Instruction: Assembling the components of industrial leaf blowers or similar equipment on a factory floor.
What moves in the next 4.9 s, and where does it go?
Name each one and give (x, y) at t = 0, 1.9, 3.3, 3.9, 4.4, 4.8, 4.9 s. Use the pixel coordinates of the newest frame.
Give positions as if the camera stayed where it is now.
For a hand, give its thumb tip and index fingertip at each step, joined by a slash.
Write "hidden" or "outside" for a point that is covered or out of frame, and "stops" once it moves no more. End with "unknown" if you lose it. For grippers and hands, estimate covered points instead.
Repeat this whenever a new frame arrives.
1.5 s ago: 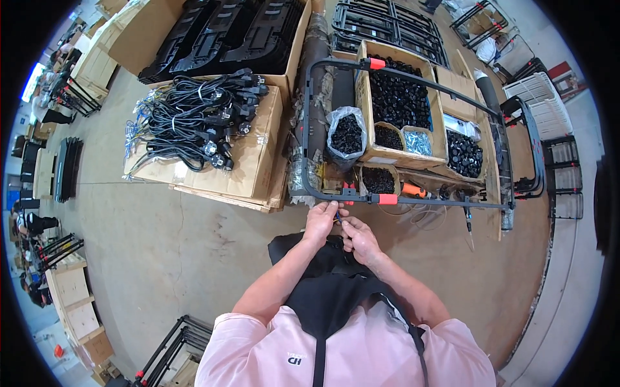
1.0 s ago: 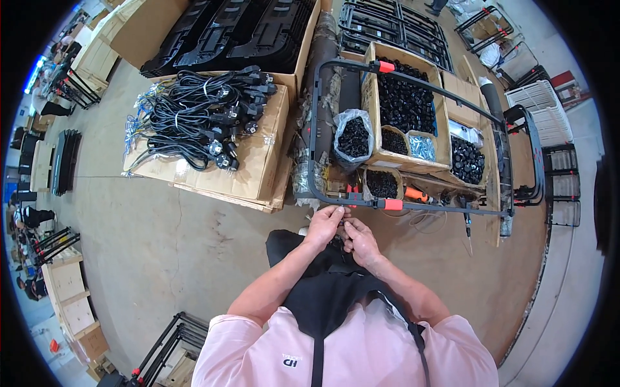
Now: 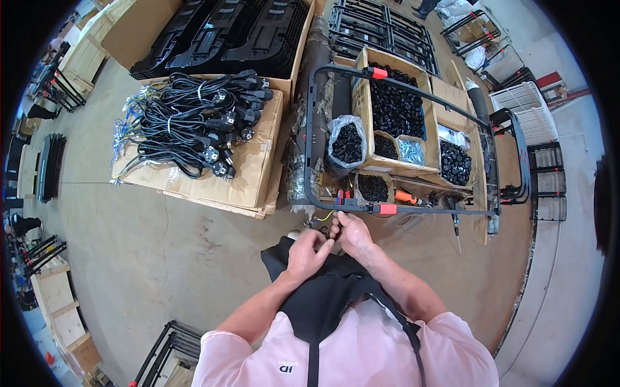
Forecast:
black power cord with colored wire ends: (327, 232) (325, 220) (327, 212) stops
small black plastic cord clip: hidden hidden hidden hidden (336, 137) (343, 132) (351, 128)
left hand: (330, 244)/(317, 234) (324, 239)/(323, 237) (326, 215)/(330, 217) stops
right hand: (339, 212)/(334, 215) (324, 168)/(325, 179) (311, 159)/(312, 168) (334, 148)/(335, 151) (339, 145)/(337, 138) (345, 136)/(345, 134) (350, 131)/(349, 131)

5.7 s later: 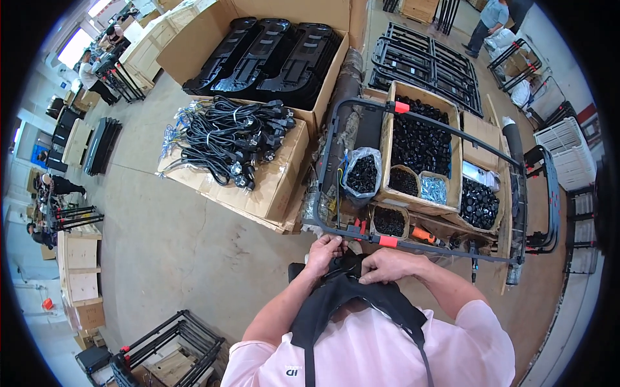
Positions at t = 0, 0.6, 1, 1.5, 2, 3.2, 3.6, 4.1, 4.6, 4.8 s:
black power cord with colored wire ends: (340, 237) (341, 239) (338, 243) (337, 243) (328, 242) (327, 245) (329, 245) (328, 248) (334, 246) (333, 245)
red-handled pliers: (360, 224) (360, 224) (360, 224) (360, 224) (360, 224) (360, 224) (360, 224) (360, 224) (366, 228) (351, 244)
small black plastic cord clip: (367, 214) (361, 253) (339, 243) (338, 245) (326, 241) (327, 244) (329, 244) (327, 248) hidden hidden
left hand: (339, 238)/(342, 241) (338, 238)/(341, 241) (336, 237)/(335, 242) (332, 247)/(332, 252) (331, 248)/(332, 246) (331, 248)/(335, 250) (330, 249)/(334, 253) (324, 251)/(327, 254) (329, 252)/(333, 256) (329, 251)/(333, 255)
right hand: (363, 283)/(365, 278) (360, 256)/(359, 259) (341, 240)/(339, 243) (343, 247)/(341, 244) (333, 245)/(331, 239) (335, 246)/(327, 243) (335, 247)/(332, 242) (334, 258)/(334, 252) (354, 231)/(369, 227) (349, 243)/(351, 249)

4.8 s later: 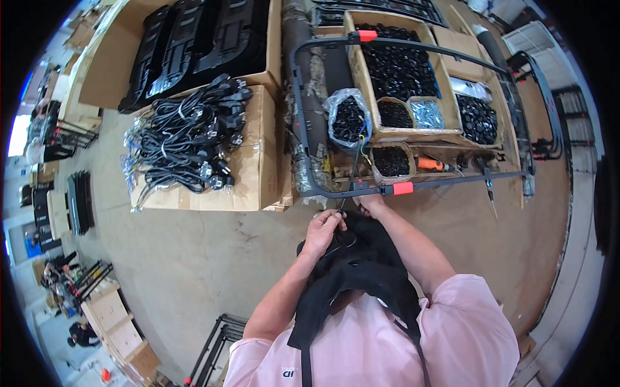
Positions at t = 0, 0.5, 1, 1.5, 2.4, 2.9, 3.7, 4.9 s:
red-handled pliers: (358, 195) (373, 219) (364, 216) (359, 218) (355, 233) (351, 226) (355, 220) (349, 174)
left hand: (340, 215)/(345, 218) (342, 207)/(348, 208) (338, 204)/(344, 205) (339, 203)/(343, 203) (345, 196)/(345, 206) (349, 174)/(335, 176) (350, 167)/(337, 172) (337, 174)/(323, 184)
right hand: (356, 194)/(359, 199) (376, 233)/(375, 214) (373, 230)/(370, 203) (370, 234)/(366, 204) (355, 250)/(367, 214) (353, 241)/(355, 209) (348, 239)/(352, 207) (346, 215)/(341, 210)

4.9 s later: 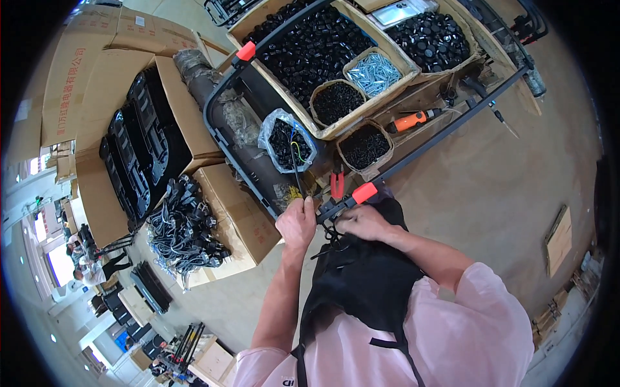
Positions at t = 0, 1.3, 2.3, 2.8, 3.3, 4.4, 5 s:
black power cord with colored wire ends: (322, 223) (307, 199) (304, 202) (306, 203) (307, 202) (303, 191) (299, 196)
right hand: (340, 226)/(338, 221) (314, 195)/(316, 193) (309, 210)/(309, 200) (316, 206)/(315, 200) (322, 186)/(322, 185) (358, 211)/(362, 203) (349, 194)/(353, 194)

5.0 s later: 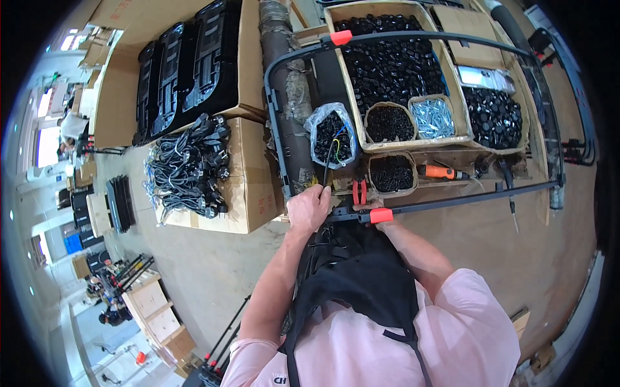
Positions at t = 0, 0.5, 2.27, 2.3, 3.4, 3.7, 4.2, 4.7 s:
black power cord with colored wire ends: (324, 188) (333, 173) (334, 237) stops
black vented plastic cover: (209, 63) (209, 63) (316, 141) (316, 141) (303, 140) stops
orange pneumatic screwdriver: (440, 172) (440, 172) (440, 172) (440, 172) (440, 172) (440, 172) (462, 167) (462, 219)
left hand: (333, 188)/(324, 198) (322, 177)/(320, 175) (295, 204)/(284, 188) (293, 204)/(282, 188) (377, 262)/(384, 260) (406, 206)/(406, 199) (409, 188)/(405, 173) (401, 173)/(400, 170)
right hand: (359, 206)/(361, 207) (382, 229)/(384, 226) (338, 158)/(340, 151) (337, 160)/(339, 152) (422, 231)/(420, 237) (441, 180)/(436, 183) (459, 163)/(458, 167) (465, 210)/(461, 211)

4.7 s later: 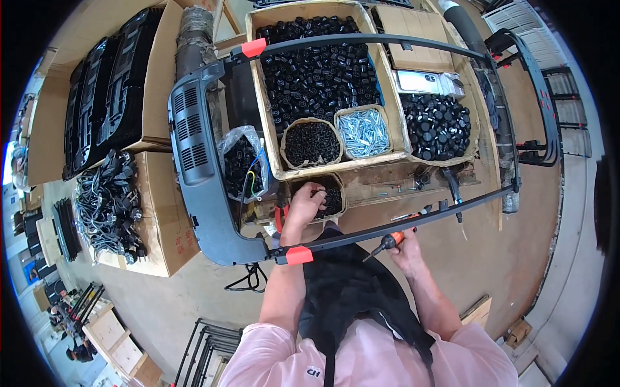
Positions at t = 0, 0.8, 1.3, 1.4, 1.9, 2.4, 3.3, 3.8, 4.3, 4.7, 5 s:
orange pneumatic screwdriver: (395, 238) (429, 309) (393, 287) (379, 272) (197, 282) (125, 213) (122, 185) (125, 188) (127, 192) (153, 243) (222, 294)
handful of small black screws: (319, 193) (315, 211) (306, 274) (300, 284) (233, 233) (206, 205) hidden hidden (234, 220) (242, 228) (255, 251)
left hand: (322, 192)/(321, 189) (306, 198)/(320, 197) (307, 257)/(318, 255) (297, 268)/(309, 264) (212, 213)/(225, 211) (192, 185)/(203, 182) (206, 194)/(198, 179) (198, 198)/(199, 188) (224, 219)/(236, 209) (236, 224)/(246, 217) (246, 233)/(260, 236)
right hand: (400, 224)/(395, 225) (409, 303)/(427, 264) (370, 256)/(376, 201) (358, 243)/(358, 188) (243, 250)/(231, 202) (181, 207)/(174, 162) (166, 183)/(162, 147) (168, 186)/(164, 161) (168, 188)/(163, 158) (203, 229)/(197, 177) (267, 265)/(263, 211)

